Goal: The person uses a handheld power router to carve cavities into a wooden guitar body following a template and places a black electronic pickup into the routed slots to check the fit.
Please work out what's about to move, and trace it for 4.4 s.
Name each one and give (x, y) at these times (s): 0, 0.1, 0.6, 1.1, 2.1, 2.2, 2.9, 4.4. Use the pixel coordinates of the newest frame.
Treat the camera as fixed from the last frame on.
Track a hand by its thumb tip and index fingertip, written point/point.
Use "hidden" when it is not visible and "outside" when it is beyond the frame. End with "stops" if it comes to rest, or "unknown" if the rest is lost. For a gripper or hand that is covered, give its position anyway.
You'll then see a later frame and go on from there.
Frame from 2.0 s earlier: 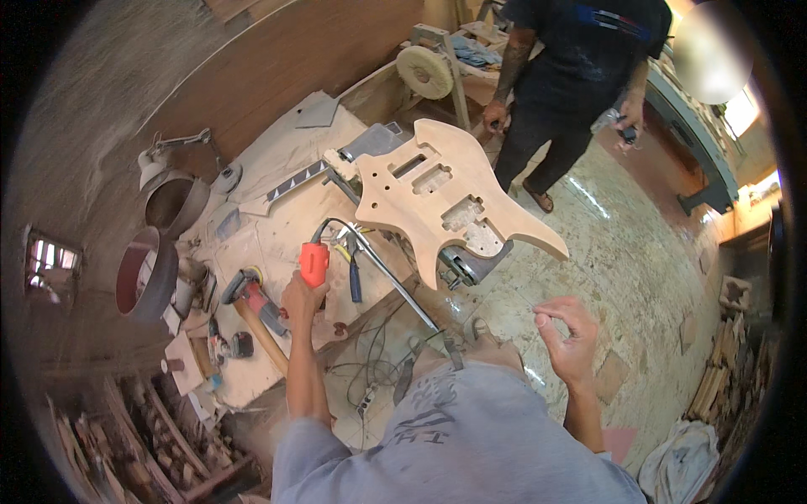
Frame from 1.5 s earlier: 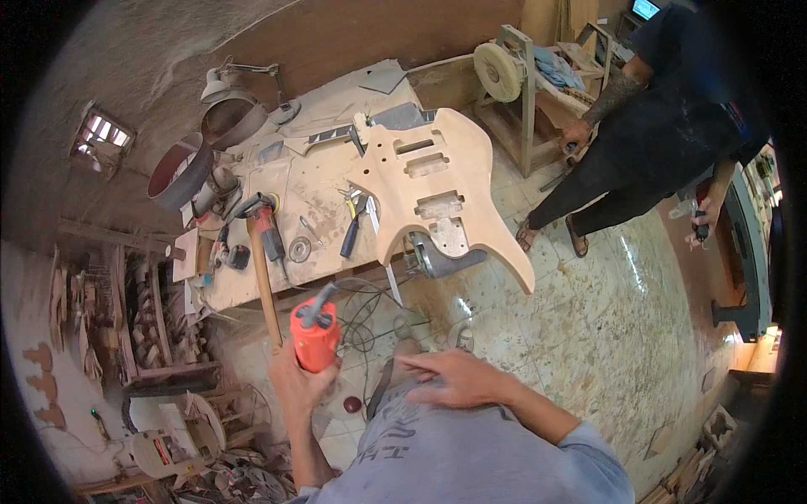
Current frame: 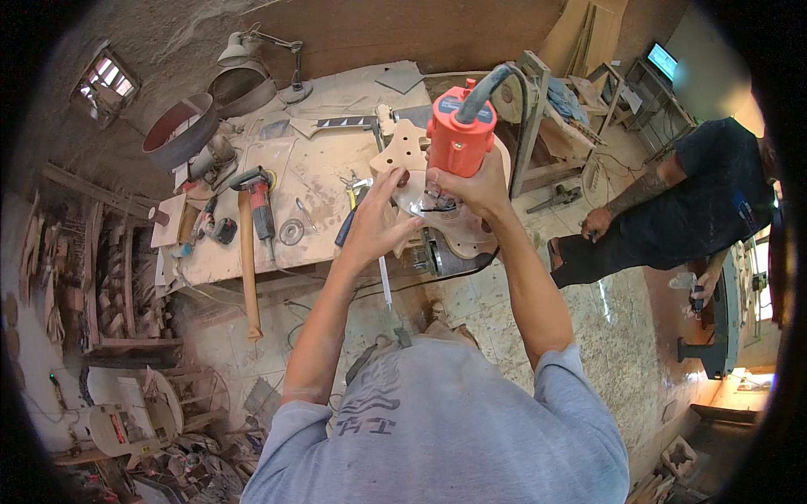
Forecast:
left hand: (419, 224)/(403, 168) (415, 226)/(399, 171) (413, 134)/(415, 100) (458, 93)/(469, 84) (410, 206)/(408, 204) stops
right hand: (426, 173)/(436, 129) (420, 179)/(430, 136) (424, 183)/(433, 140) (428, 186)/(432, 145) (420, 185)/(425, 140) stops

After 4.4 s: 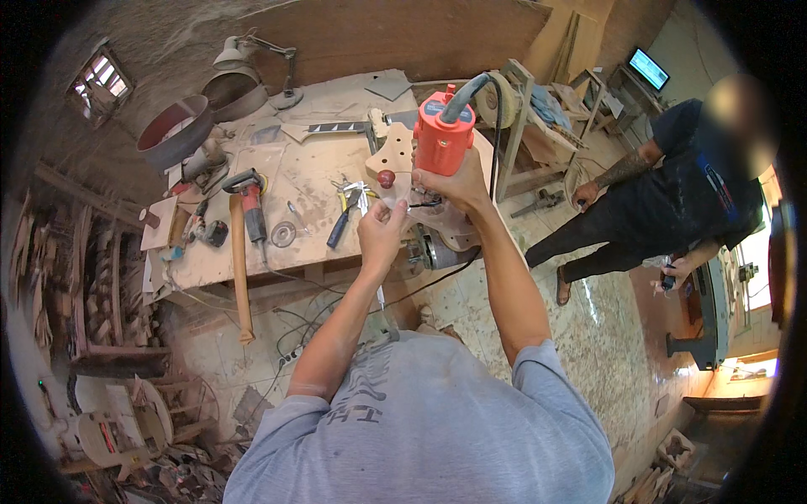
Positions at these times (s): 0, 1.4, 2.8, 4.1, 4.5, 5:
orange handheld power router: (441, 155) (526, 141) (614, 223) (640, 356) (633, 316) (622, 233)
wooden guitar body: (431, 189) (431, 189) (431, 189) (442, 206) (440, 208) (458, 208)
left hand: (403, 203)/(401, 204) (374, 197)/(377, 197) (552, 129)/(566, 118) (432, 203)/(426, 160) (427, 200)/(419, 160) (422, 202)/(398, 180)
right hand: (414, 177)/(418, 137) (492, 147)/(515, 113) (614, 236)/(626, 200) (638, 364)/(656, 335) (638, 324)/(652, 296) (609, 227)/(629, 199)

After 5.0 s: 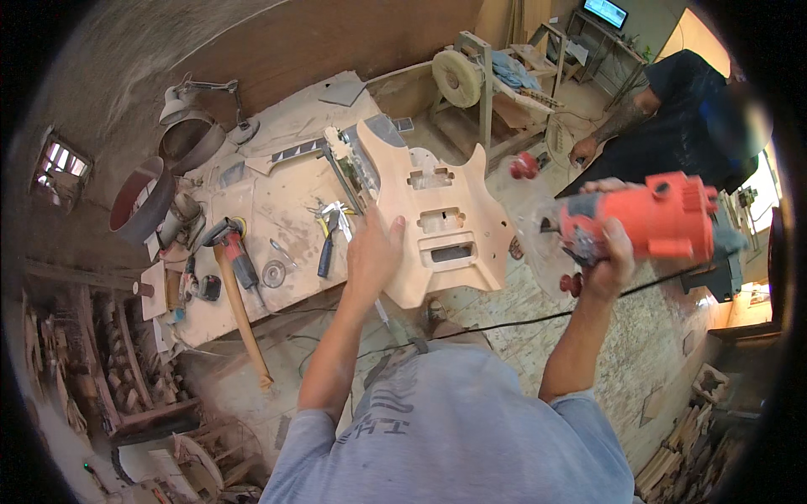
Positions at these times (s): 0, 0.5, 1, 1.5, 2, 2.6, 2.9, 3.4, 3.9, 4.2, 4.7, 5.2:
orange handheld power router: (620, 224) (505, 140) (456, 161) (451, 166) (449, 164) (451, 170) (450, 168) (448, 172) (440, 172) (449, 169) (453, 169) (463, 166)
left hand: (399, 220)/(369, 201) (396, 220)/(375, 192) (420, 231)/(379, 188) (428, 235)/(391, 186) (428, 235)/(391, 186) (428, 237)/(392, 189) (425, 235)/(394, 183) (421, 237)/(394, 187) (424, 102)/(446, 86) (437, 100)/(460, 95) (454, 100)/(475, 87) (414, 216)/(402, 175)
right hand: (605, 223)/(623, 181) (466, 156)/(485, 104) (421, 194)/(432, 142) (420, 197)/(424, 147) (417, 196)/(425, 148) (421, 201)/(428, 149) (419, 197)/(433, 147) (422, 201)/(429, 153) (420, 195)/(425, 147) (425, 195)/(427, 151) (428, 196)/(432, 154) (430, 200)/(437, 150)

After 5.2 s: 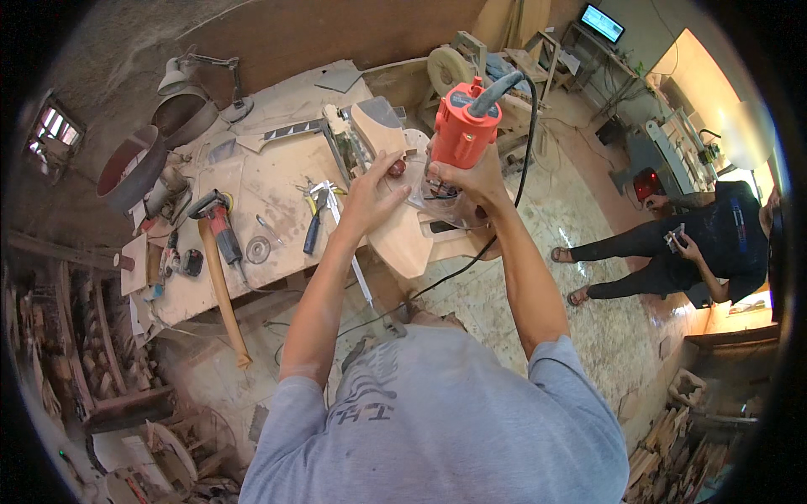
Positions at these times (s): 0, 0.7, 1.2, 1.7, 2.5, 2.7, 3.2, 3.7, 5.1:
orange handheld power router: (460, 144) (464, 147) (468, 142) (475, 138) (475, 135) (476, 135) (480, 135) (497, 144) (490, 152)
left hand: (408, 190)/(400, 151) (411, 194)/(396, 153) (416, 190)/(397, 152) (422, 183)/(403, 146) (422, 180)/(403, 145) unknown
right hand: (430, 169)/(438, 125) (432, 172)/(445, 131) (442, 166)/(447, 123) (447, 157)/(461, 113) (448, 152)/(460, 118) (449, 154)/(461, 118) (451, 155)/(464, 118) (461, 160)/(479, 129) (462, 169)/(486, 133)

